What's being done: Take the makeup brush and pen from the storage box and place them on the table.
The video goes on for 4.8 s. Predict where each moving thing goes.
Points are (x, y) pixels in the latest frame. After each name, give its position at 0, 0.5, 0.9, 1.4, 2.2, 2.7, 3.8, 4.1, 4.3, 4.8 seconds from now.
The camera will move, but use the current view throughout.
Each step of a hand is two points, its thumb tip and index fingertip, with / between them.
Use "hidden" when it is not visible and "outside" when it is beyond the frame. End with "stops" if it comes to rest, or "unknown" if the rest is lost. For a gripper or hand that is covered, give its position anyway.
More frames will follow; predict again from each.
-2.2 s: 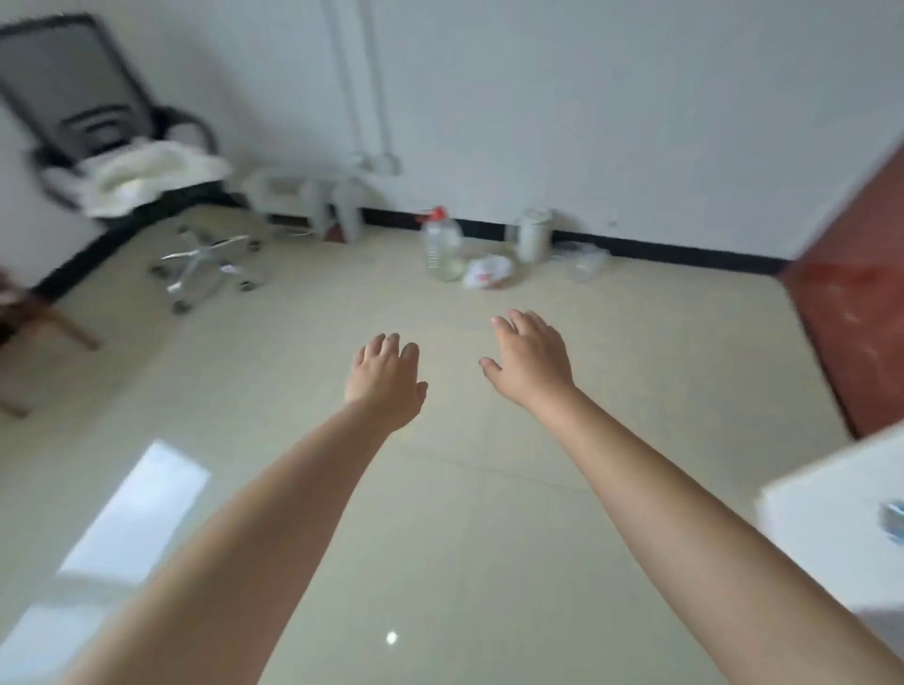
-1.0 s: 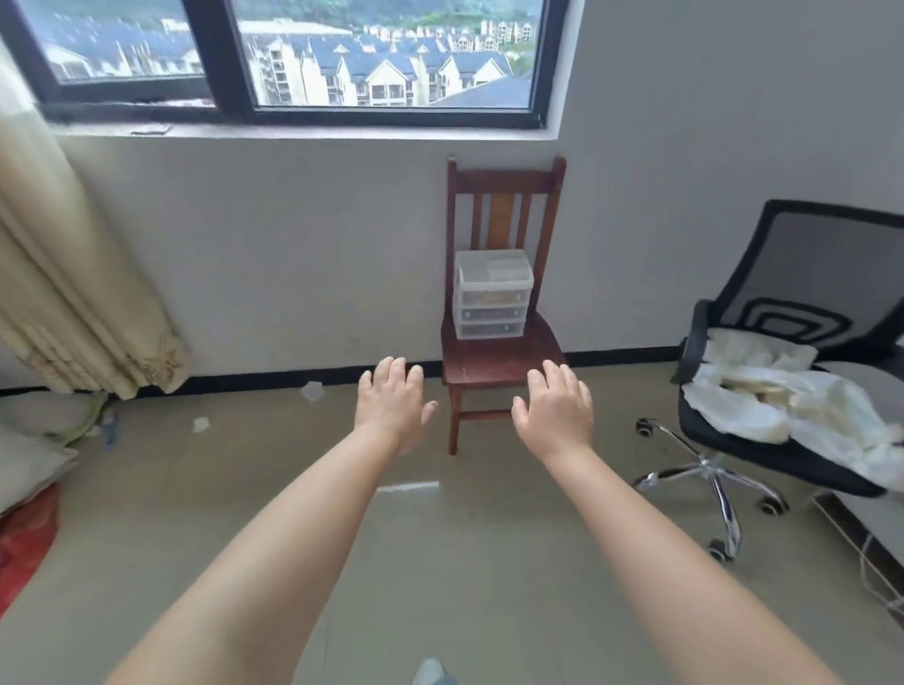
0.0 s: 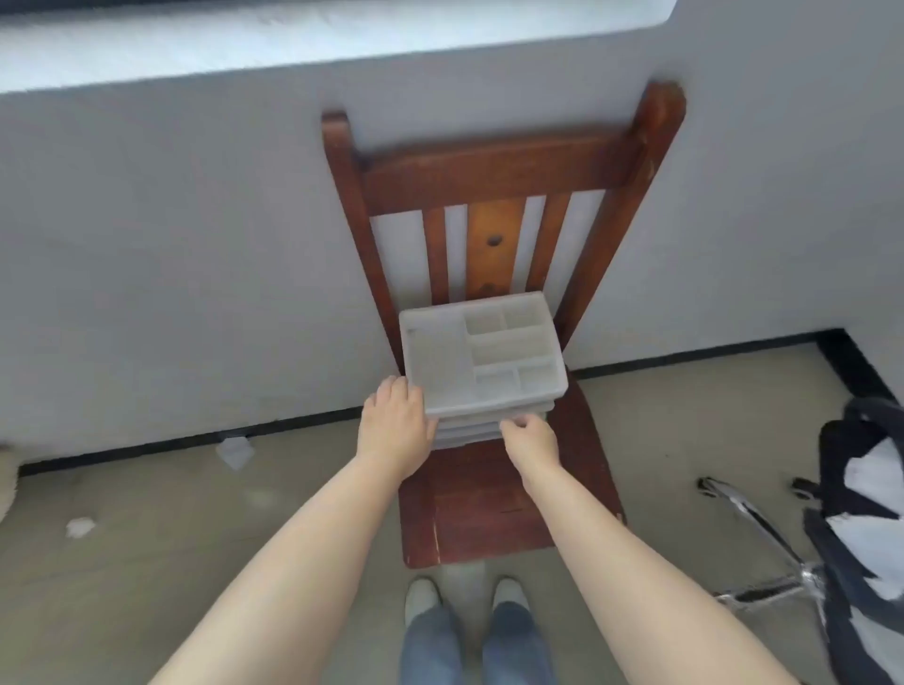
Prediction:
upper clear plastic drawer: (483, 419) (482, 416) (493, 443) stops
bunch of cream and pink cosmetic tubes: hidden hidden (465, 402) (465, 402) (466, 435) (488, 432) (571, 464) (572, 465) (574, 464) (575, 455)
bunch of yellow makeup brushes and pens: hidden hidden (492, 426) (492, 426) (492, 426) (492, 426) (506, 449) stops
left hand: (436, 406)/(416, 385) (416, 411)/(401, 388) (410, 408)/(404, 381) (419, 410)/(407, 365) (400, 410)/(411, 378) (405, 426)/(407, 411) (475, 452)/(472, 421) (483, 449)/(495, 435) stops
right hand: (506, 424)/(509, 421) (489, 426)/(491, 404) (494, 465)/(498, 463) (485, 490)/(487, 490) (492, 447)/(469, 437) (508, 473)/(500, 454) (547, 490)/(550, 485) (546, 488)/(541, 482) (546, 487)/(541, 481) (542, 479)/(547, 472)

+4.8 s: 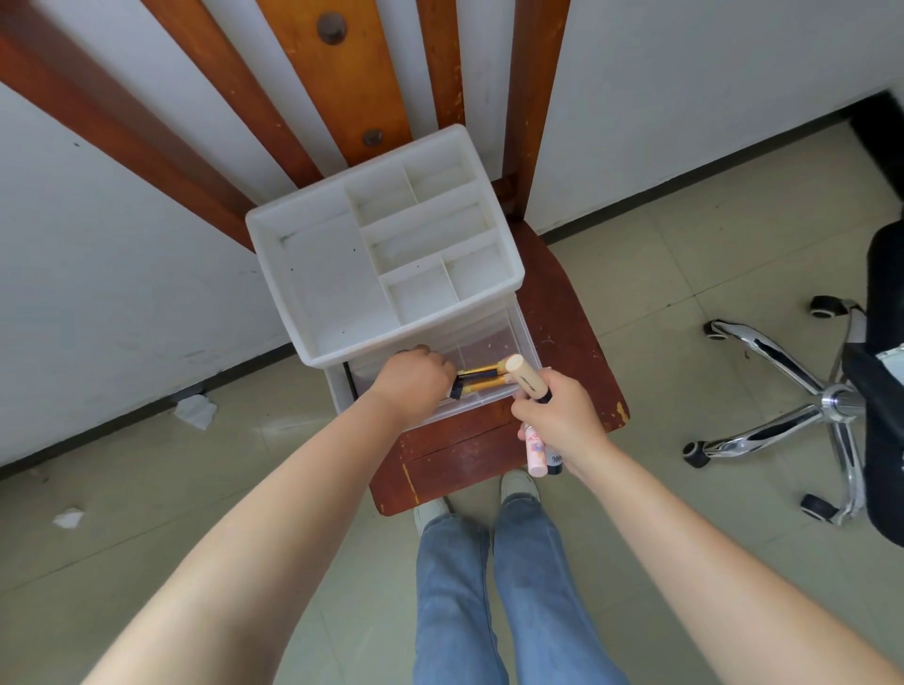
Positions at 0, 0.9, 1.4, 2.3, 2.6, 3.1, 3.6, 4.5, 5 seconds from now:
upper clear plastic drawer: (441, 367) (441, 367) (441, 367) (441, 367) (441, 367) (439, 365) (437, 335) hidden hidden
bunch of cream and pink cosmetic tubes: (535, 412) (535, 413) (535, 409) (532, 396) (535, 390) (538, 414) (403, 392) hidden hidden
bunch of yellow makeup brushes and pens: (463, 380) (422, 360) (425, 356) (441, 359) (465, 348) (452, 360) (309, 369) hidden hidden
left hand: (435, 371)/(442, 360) (418, 375)/(390, 360) (422, 374)/(393, 370) (430, 370)/(414, 358) (461, 364)/(445, 352) (438, 377)/(423, 366) (304, 391)/(296, 390) unknown
right hand: (512, 406)/(515, 400) (516, 399)/(521, 395) (515, 394)/(521, 391) (513, 386)/(520, 382) (515, 383)/(521, 380) (512, 405)/(508, 403) (422, 374)/(414, 360) outside unknown

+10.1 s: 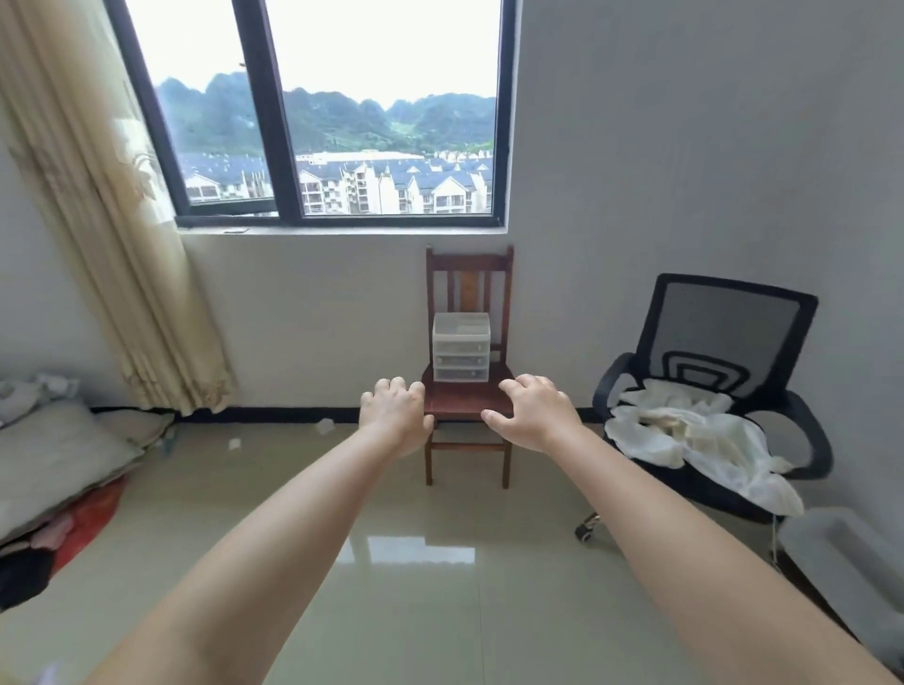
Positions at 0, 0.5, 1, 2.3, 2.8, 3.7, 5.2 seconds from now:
left hand: (430, 411)/(413, 396) (461, 301)/(448, 296) (437, 318)/(431, 311) (436, 349)/(439, 332) (446, 367)/(449, 361) (445, 376)/(447, 373) (444, 367)/(447, 365)
right hand: (483, 409)/(500, 383) (491, 296)/(498, 288) (463, 322)/(471, 318) (458, 373)/(458, 376) (469, 375)/(465, 369) (476, 385)/(473, 378) (482, 367)/(482, 362)

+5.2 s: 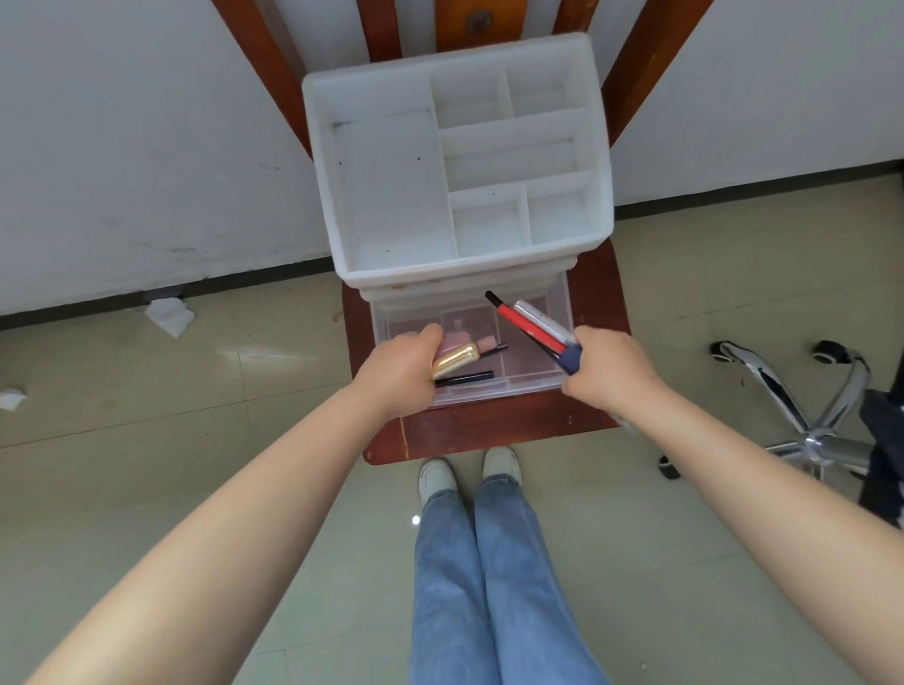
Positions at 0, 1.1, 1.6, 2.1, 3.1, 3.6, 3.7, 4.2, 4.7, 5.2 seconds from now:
lower clear plastic drawer: (477, 346) (493, 344) (461, 305) hidden hidden hidden hidden hidden hidden hidden
bunch of gold and pink makeup tubes and pens: (449, 359) (444, 344) (326, 385) (607, 283) hidden hidden hidden hidden hidden hidden
bunch of red, silver and blue makeup pens: (551, 336) (503, 402) (437, 324) (726, 340) hidden hidden hidden hidden hidden hidden
left hand: (425, 374)/(433, 351) (434, 363)/(425, 329) (304, 416)/(291, 391) (572, 295)/(568, 242) unknown
right hand: (572, 372)/(577, 365) (518, 437)/(524, 423) (468, 329)/(471, 321) (774, 362)/(782, 341) unknown

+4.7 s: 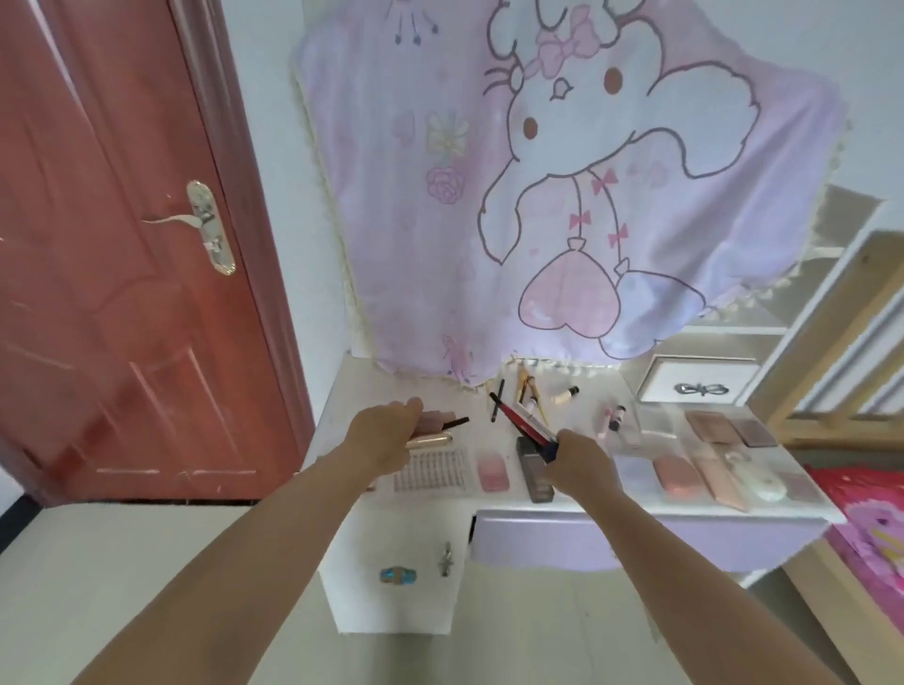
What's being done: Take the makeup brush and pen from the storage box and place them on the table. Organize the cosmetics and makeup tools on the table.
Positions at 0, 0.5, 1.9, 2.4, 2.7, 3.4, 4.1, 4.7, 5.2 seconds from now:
bunch of gold and pink makeup tubes and pens: (427, 431) (495, 391) (499, 400) stops
bunch of red, silver and blue makeup pens: (531, 428) (546, 388) (540, 401) stops
flat gray makeup compact: (342, 470) (342, 470) (342, 470) (341, 473) (341, 474) (335, 461) (334, 459) (332, 468) (318, 418)
left hand: (400, 439)/(408, 414) (493, 404)/(482, 392) (383, 433)/(378, 421) (325, 485)/(314, 453) (325, 489)/(321, 455) (309, 467)/(319, 446) (311, 466)/(327, 439) (308, 479)/(327, 454) (289, 418)/(312, 409)
right hand: (548, 458)/(555, 456) (544, 408)/(548, 403) (460, 436)/(460, 421) (358, 513)/(360, 479) (349, 523)/(360, 487) (342, 485)/(351, 462) (336, 483)/(346, 444) (329, 471)/(346, 455) (314, 412)/(329, 416)

